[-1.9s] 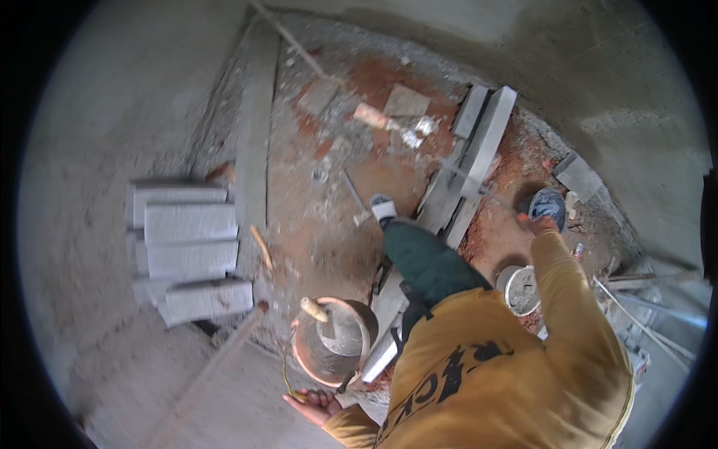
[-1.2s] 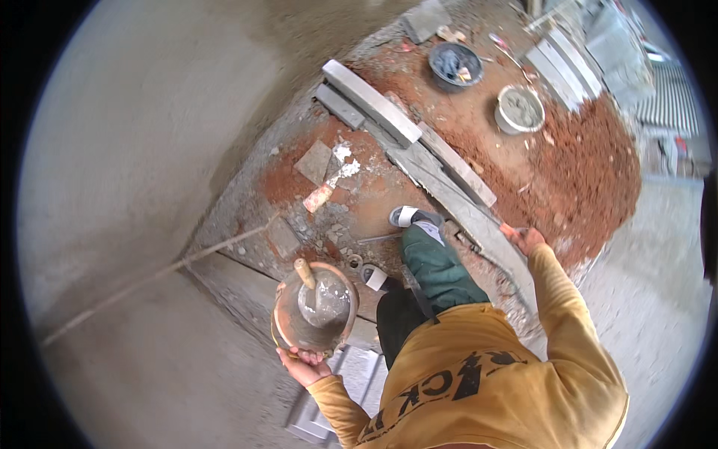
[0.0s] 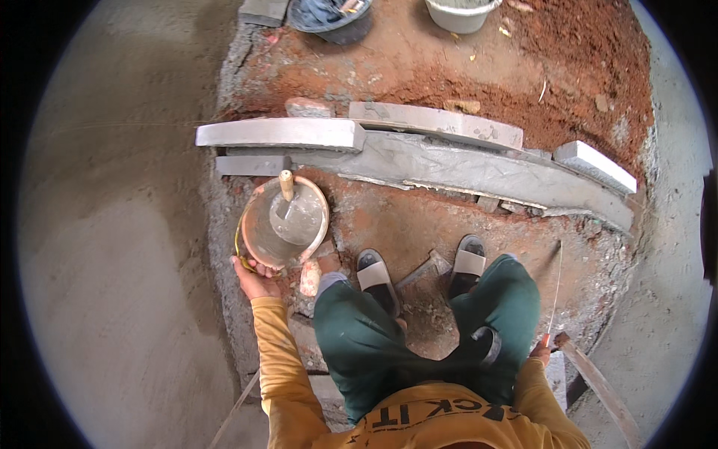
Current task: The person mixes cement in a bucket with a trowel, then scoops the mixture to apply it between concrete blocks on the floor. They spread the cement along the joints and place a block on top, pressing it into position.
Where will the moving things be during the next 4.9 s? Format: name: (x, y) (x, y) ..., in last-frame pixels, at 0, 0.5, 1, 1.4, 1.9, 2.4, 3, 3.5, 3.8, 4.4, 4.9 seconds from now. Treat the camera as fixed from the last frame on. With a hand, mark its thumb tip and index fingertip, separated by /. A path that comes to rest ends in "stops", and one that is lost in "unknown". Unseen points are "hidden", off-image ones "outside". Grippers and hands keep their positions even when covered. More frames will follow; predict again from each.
orange bucket with yellow handle: (284, 222) (294, 228) (299, 225) (299, 225) (299, 225) (295, 222) (310, 214) (318, 214) (316, 212) (315, 212) (319, 206)
trowel with wooden handle: (292, 208) (303, 213) (306, 208) (306, 208) (306, 208) (306, 208) (310, 200) (302, 207) (316, 201) (339, 221) (314, 204)
hand saw with orange handle: (556, 296) (554, 255) (552, 257) (552, 257) (552, 257) (552, 257) hidden hidden hidden hidden hidden
metal hatchet hammer: (423, 271) (423, 271) (423, 271) (431, 273) (487, 176) (529, 229) hidden hidden hidden hidden hidden
left hand: (232, 258)/(251, 265) (248, 271)/(250, 271) (414, 267)/(403, 259) (427, 282)/(422, 274) (489, 196)/(475, 195) (338, 240)/(324, 230) (266, 245)/(256, 248) (267, 243)/(272, 243) (268, 242)/(278, 242) (269, 245)/(281, 236) (269, 242)/(285, 231)
right hand: (537, 335)/(535, 344) (527, 247)/(529, 253) (471, 212)/(473, 214) (489, 224)/(489, 229) (484, 213)/(476, 208) (507, 256)/(508, 255) (532, 234)/(534, 233) (306, 195)/(305, 185) (324, 207)/(327, 198) (343, 228)/(344, 217) (329, 214)/(319, 206)

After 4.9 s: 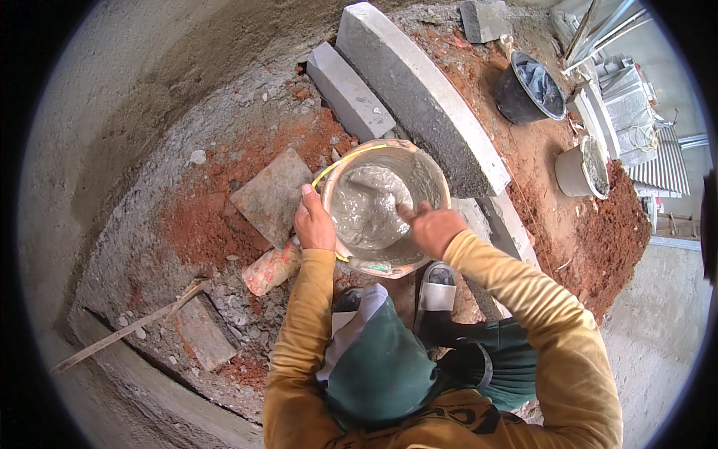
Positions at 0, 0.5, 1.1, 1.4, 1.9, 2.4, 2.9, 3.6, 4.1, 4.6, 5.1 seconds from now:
trowel with wooden handle: (393, 202) (410, 227) (416, 234) (425, 258) (420, 222) (405, 201) (417, 245) (428, 190) (398, 244) (416, 209) (409, 218)
left hand: (306, 188)/(320, 194) (302, 189)/(325, 200) (298, 190)/(312, 199) (302, 192)/(314, 201) (313, 193)/(326, 201) (307, 186)/(326, 198) (303, 184)/(325, 193) (318, 185)/(334, 193) stops
right hand: (422, 232)/(407, 211) (452, 251)/(431, 225) (459, 257)/(437, 233) (470, 280)/(452, 256) (438, 246)/(439, 243) (431, 226)/(420, 203) (457, 257)/(434, 234) (453, 212)/(451, 196) (418, 250)/(412, 242) (438, 241)/(430, 222) (430, 240)/(421, 220)

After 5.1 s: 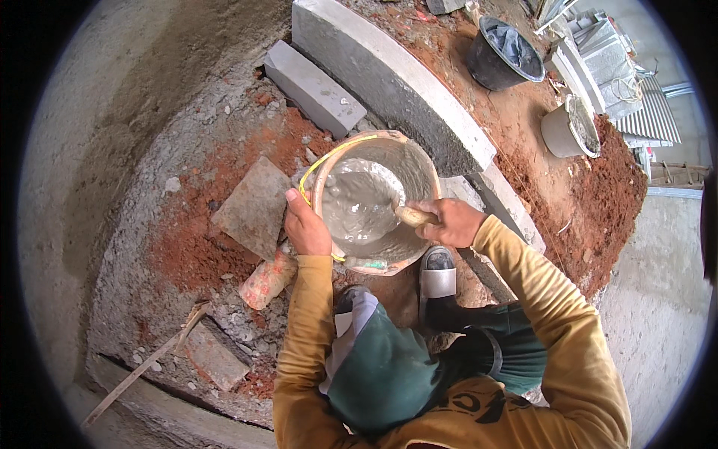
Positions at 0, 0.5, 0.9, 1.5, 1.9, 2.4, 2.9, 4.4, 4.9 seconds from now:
trowel with wooden handle: (395, 208) (401, 224) (405, 242) (419, 226) (411, 223) (388, 204) (409, 243) (381, 247) (403, 229)
left hand: (289, 188)/(313, 194) (288, 187)/(313, 193) (290, 188)/(312, 192) (286, 191)/(312, 195) (288, 199)/(312, 202) (271, 202)/(297, 203) stops
right hand: (420, 229)/(407, 208) (449, 240)/(420, 213) (452, 254)/(422, 237) (468, 230)/(440, 209) (426, 240)/(427, 228) (416, 244)/(406, 212) (457, 264)/(438, 246) (422, 264)/(396, 242) (438, 249)/(423, 234)

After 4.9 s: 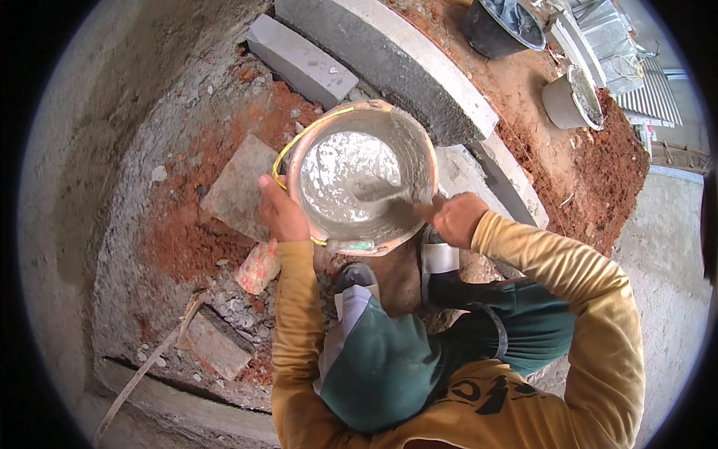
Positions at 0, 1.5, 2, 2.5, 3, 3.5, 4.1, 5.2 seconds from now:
trowel with wooden handle: (402, 202) (412, 150) (375, 209) (396, 218) (390, 217) (400, 193) stops
long light-gray concrete block: (395, 59) (395, 59) (395, 59) (395, 59) (395, 59) (395, 59) (392, 46) (368, 44)
left hand: (257, 177)/(286, 180) (272, 177)/(293, 177) (274, 177)/(296, 179) (268, 178)/(286, 178) (264, 179)/(283, 182) (240, 185)/(261, 190) (239, 373)/(219, 323) (477, 395)/(442, 336)
right hand: (441, 222)/(423, 207) (438, 178)/(435, 164) (407, 225)/(395, 210) (437, 239)/(411, 210) (430, 235)/(409, 212) (452, 202)/(456, 185) (466, 128)/(494, 112) (396, 77)/(422, 37)

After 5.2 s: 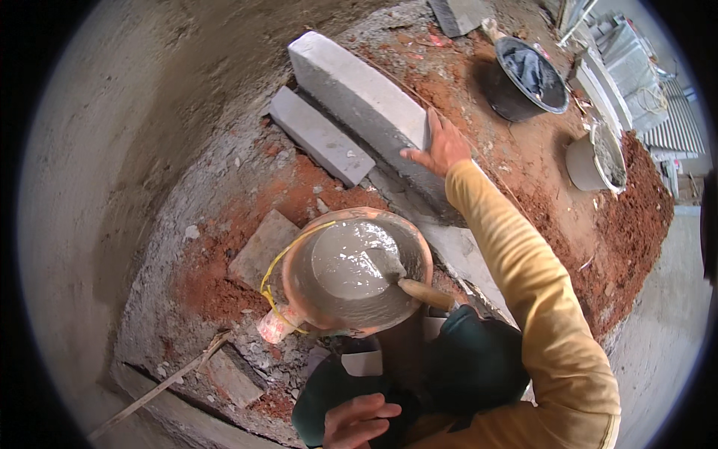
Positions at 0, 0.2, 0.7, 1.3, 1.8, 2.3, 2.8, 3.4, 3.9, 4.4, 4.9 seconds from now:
orange bucket with yellow handle: (357, 272) (357, 272) (357, 272) (357, 272) (357, 272) (357, 272) (357, 272) (353, 263) (353, 258) (341, 258) (337, 265)
trowel with wooden handle: (399, 278) (399, 278) (399, 278) (399, 278) (399, 278) (399, 278) (399, 278) (392, 270) (413, 286) (494, 282) (630, 172)
long light-gray concrete block: (379, 121) (375, 112) (372, 110) (495, 260) (507, 401) (473, 410) (521, 372) stops
left hand: outside/(377, 423) outside/(375, 431) outside outside/(451, 447) (403, 360)/(417, 331) (376, 119)/(372, 111) (224, 221)/(225, 219) (253, 266)/(258, 266) (255, 259)/(271, 265) (242, 260)/(253, 262) (201, 327)/(178, 298)
right hand: (406, 156)/(434, 110) (390, 133)/(410, 84) (396, 140)/(417, 103) (535, 331)/(563, 277) (488, 438)/(522, 423) (434, 439)/(465, 439) (540, 390)/(544, 386) (404, 291)/(408, 277) (464, 299)/(458, 284) (523, 320)/(532, 302) (601, 170)/(597, 177)

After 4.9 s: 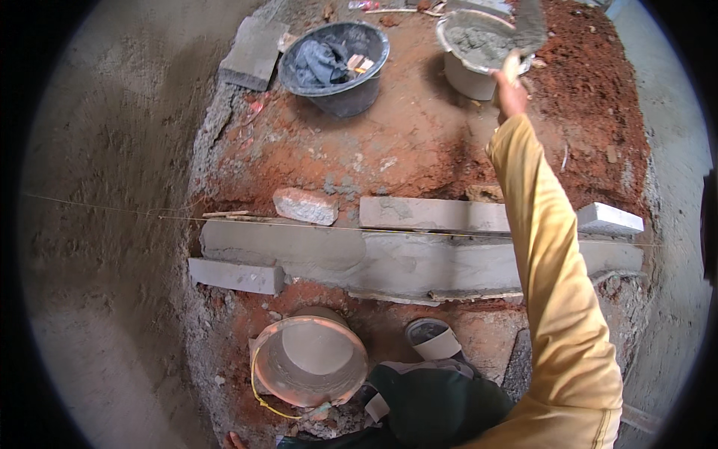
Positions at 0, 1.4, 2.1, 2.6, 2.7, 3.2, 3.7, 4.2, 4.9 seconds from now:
trowel with wooden handle: (524, 39) (535, 58) (561, 59) (595, 21) (580, 13) (516, 87) (492, 103) (507, 101) (387, 285)
white bucket of mortar: (480, 54) (481, 61) (489, 81) stops
left hand: (258, 441)/(234, 431) outside (259, 443)/(258, 435) (252, 441)/(260, 442) (254, 443)/(263, 444) (255, 444)/(263, 443) outside (258, 448)/(266, 448) outside
right hand: (491, 72)/(499, 78) (498, 78)/(503, 83) (538, 107)/(541, 111) (556, 35)/(561, 44) (556, 23)/(567, 33) (529, 101)/(536, 102) (508, 105)/(511, 122) (533, 114)/(530, 123) (430, 295)/(422, 288)

